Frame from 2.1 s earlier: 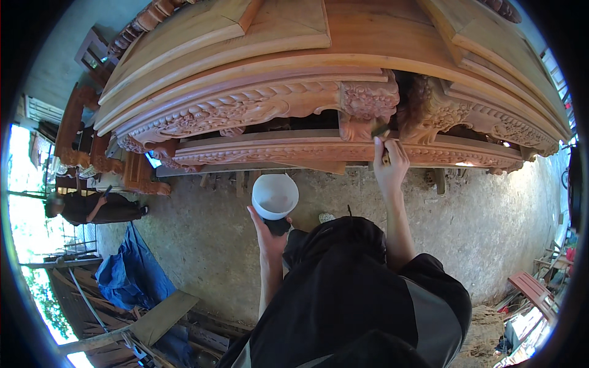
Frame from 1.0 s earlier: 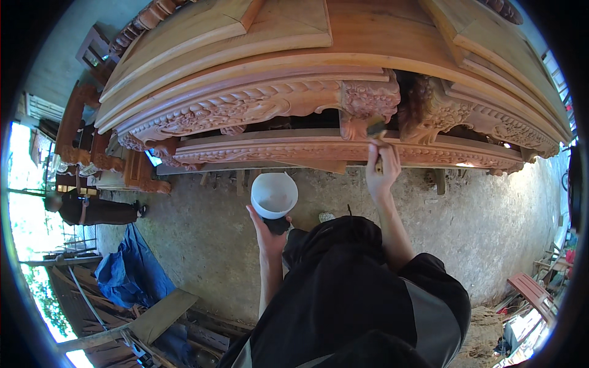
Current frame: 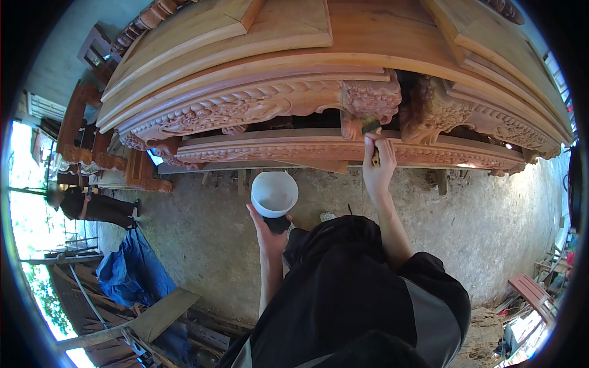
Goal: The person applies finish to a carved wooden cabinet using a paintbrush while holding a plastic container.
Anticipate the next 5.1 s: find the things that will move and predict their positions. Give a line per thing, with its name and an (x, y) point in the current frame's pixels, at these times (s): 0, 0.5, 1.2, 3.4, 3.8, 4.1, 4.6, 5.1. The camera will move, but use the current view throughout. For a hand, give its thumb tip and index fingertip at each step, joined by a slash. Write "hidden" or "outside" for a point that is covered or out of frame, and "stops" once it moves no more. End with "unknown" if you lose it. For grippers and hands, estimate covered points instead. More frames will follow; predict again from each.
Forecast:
wooden-handled paintbrush: (373, 136) (360, 139) (372, 136) (403, 116) (421, 103) (422, 102) (449, 132) (507, 128)
white plastic container: (274, 196) (277, 198) hidden (327, 256) (353, 262) (364, 251) (366, 179) (380, 146)
right hand: (370, 140)/(370, 139) (360, 146)/(360, 146) (368, 143)/(366, 143) (416, 112)/(407, 118) (432, 102)/(422, 103) (436, 102)/(424, 104) (453, 143)/(453, 142) (498, 131)/(502, 132)

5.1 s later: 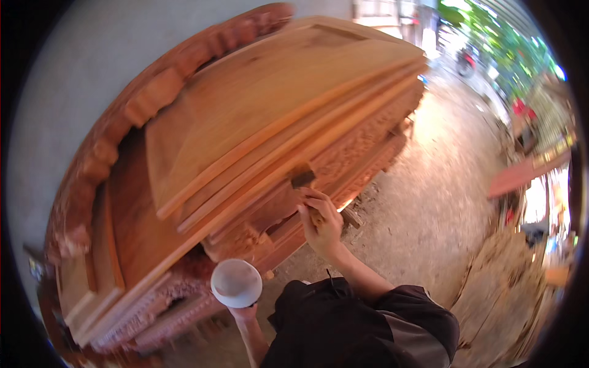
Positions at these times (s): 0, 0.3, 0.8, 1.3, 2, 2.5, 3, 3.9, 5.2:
wooden-handled paintbrush: (306, 191) (307, 194) (299, 199) (283, 205) (249, 228) (234, 239) (269, 217) (324, 168) (348, 152)
white plastic container: (237, 283) (262, 255) (256, 263) (242, 287) (235, 306) (236, 307) (267, 286) (328, 241) (273, 268)
left hand: (216, 294)/(226, 280) (242, 260)/(263, 247) (233, 270)/(259, 257) (218, 293)/(240, 279) (209, 312)/(227, 297) (210, 313)/(228, 300) unknown
right hand: (297, 209)/(301, 205) (306, 203)/(307, 198) (310, 202)/(309, 194) (293, 211)/(292, 205) (264, 236)/(263, 229) (246, 245)/(246, 239) (278, 227)/(274, 223) (333, 170)/(337, 162) (348, 151)/(351, 150)

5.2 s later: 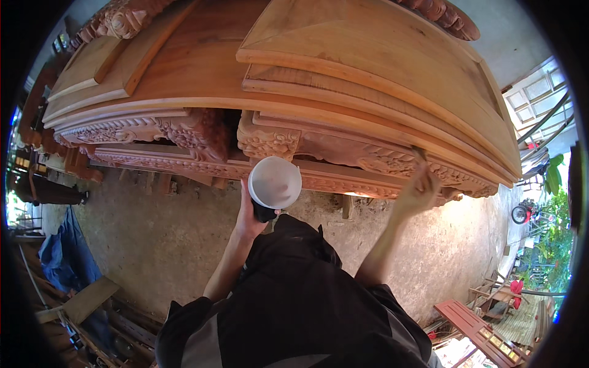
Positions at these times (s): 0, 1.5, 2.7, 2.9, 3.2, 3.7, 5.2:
wooden-handled paintbrush: (421, 166) (369, 181) (438, 180) (428, 182) (420, 174) (338, 162) (175, 106)
white plastic container: (274, 185) (320, 195) (356, 210) (353, 212) (333, 216) (287, 232) (182, 258)
left hand: (239, 180)/(266, 172) (293, 184)/(314, 183) (331, 208)/(351, 202) (324, 213)/(343, 204) (306, 227)/(324, 214) (264, 252)/(278, 231) (172, 280)/(177, 256)
right hand: (421, 165)/(423, 167) (376, 193)/(385, 188) (428, 195)/(434, 193) (420, 196)/(426, 194) (407, 191)/(412, 187) (345, 179)/(346, 173) (176, 116)/(163, 108)

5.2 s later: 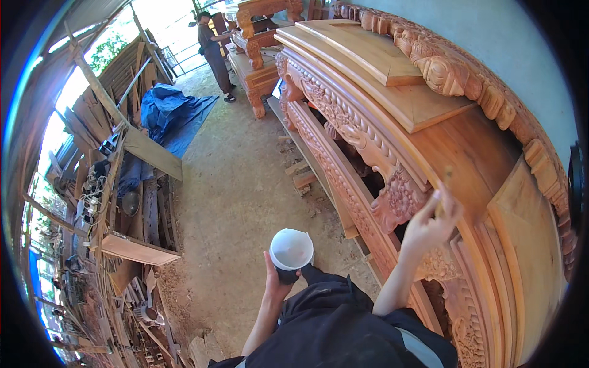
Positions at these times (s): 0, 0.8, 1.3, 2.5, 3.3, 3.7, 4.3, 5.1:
wooden-handled paintbrush: (445, 191) (365, 112) (352, 109) (373, 127) (392, 151) (318, 79) (315, 68) (303, 56)
white plastic container: (291, 251) (287, 196) (274, 183) (279, 175) (232, 156) (232, 148) (226, 130) (233, 112)
left hand: (264, 252)/(288, 245) (258, 193)/(280, 191) (248, 183)/(270, 179) (252, 171)/(275, 170) (210, 155)/(230, 152) (211, 145)/(230, 145) (207, 130)/(223, 129) (219, 109)/(234, 110)
right hand: (436, 196)/(439, 183) (358, 122)/(357, 112) (350, 115)/(348, 109) (357, 142)/(361, 133) (381, 136)/(389, 129) (319, 89)/(320, 80) (313, 68)/(319, 63) (303, 55)/(305, 54)

